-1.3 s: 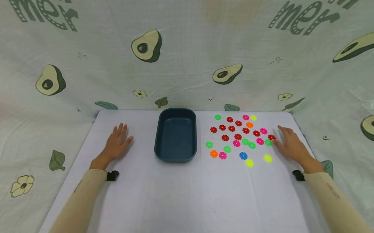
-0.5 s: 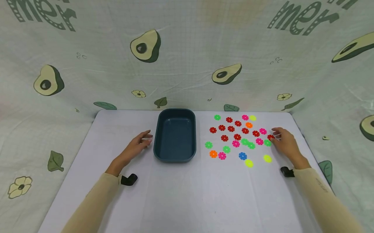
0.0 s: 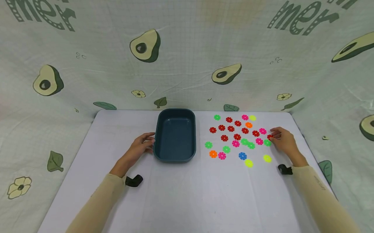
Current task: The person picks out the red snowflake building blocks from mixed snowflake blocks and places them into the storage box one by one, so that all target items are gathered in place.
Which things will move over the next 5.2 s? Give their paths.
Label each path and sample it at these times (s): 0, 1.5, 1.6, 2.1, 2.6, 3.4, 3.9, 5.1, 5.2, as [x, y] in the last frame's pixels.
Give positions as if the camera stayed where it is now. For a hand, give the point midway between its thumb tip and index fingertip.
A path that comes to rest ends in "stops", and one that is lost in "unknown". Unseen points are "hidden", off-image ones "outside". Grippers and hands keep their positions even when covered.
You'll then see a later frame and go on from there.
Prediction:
red snowflake block: [270, 137] [250, 132] [244, 133] [217, 135] [197, 137] [175, 132] [170, 126] [167, 125] [167, 125]
right hand: [275, 135] [256, 131] [249, 131] [221, 133] [199, 135] [177, 129] [171, 124] stops

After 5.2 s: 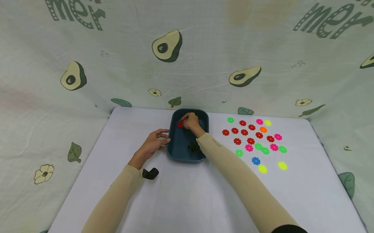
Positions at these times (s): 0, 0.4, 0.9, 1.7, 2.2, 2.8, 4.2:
right hand: [184, 123] [185, 123] [199, 128] [248, 137] [260, 143] [271, 141] [283, 139]

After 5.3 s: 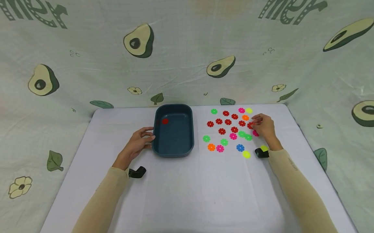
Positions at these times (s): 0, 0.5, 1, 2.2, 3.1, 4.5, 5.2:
red snowflake block: [250, 125] [230, 119] [196, 120] [166, 130] [164, 127] stops
right hand: [255, 122] [234, 116] [199, 116] [167, 128] [168, 124] [227, 124] [248, 124]

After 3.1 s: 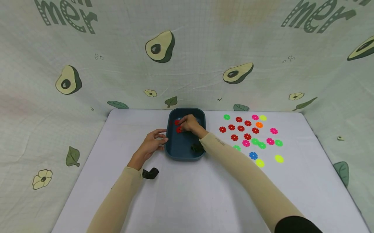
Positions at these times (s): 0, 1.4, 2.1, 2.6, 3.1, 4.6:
red snowflake block: [255, 130] [255, 130] [255, 130] [255, 130] [254, 130] [203, 126]
right hand: [181, 127] [241, 130] [263, 130] [260, 131] [257, 131] [205, 123]

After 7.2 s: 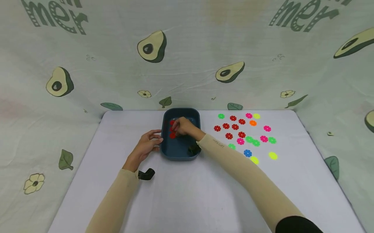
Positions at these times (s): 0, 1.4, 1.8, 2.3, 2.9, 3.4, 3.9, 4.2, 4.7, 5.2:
red snowflake block: [242, 135] [242, 135] [242, 135] [241, 134] [240, 134] [229, 128] [205, 129] [193, 131] [178, 134] [173, 140]
right hand: [175, 134] [248, 131] [247, 133] [244, 134] [242, 132] [231, 126] [207, 126] [194, 129] [179, 132] [173, 139]

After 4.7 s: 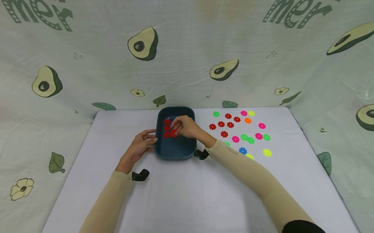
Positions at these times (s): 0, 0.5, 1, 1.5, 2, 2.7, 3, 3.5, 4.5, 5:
red snowflake block: [174, 133] [169, 140] [168, 142] stops
red snowflake block: [224, 134] [224, 134] [224, 134] [224, 134] [224, 134] [224, 134] [224, 134] [224, 133] [199, 130] [176, 136]
right hand: [174, 132] [169, 139] [168, 141] [167, 140] [179, 130] [227, 127] [232, 131] [225, 133] [200, 126] [175, 133]

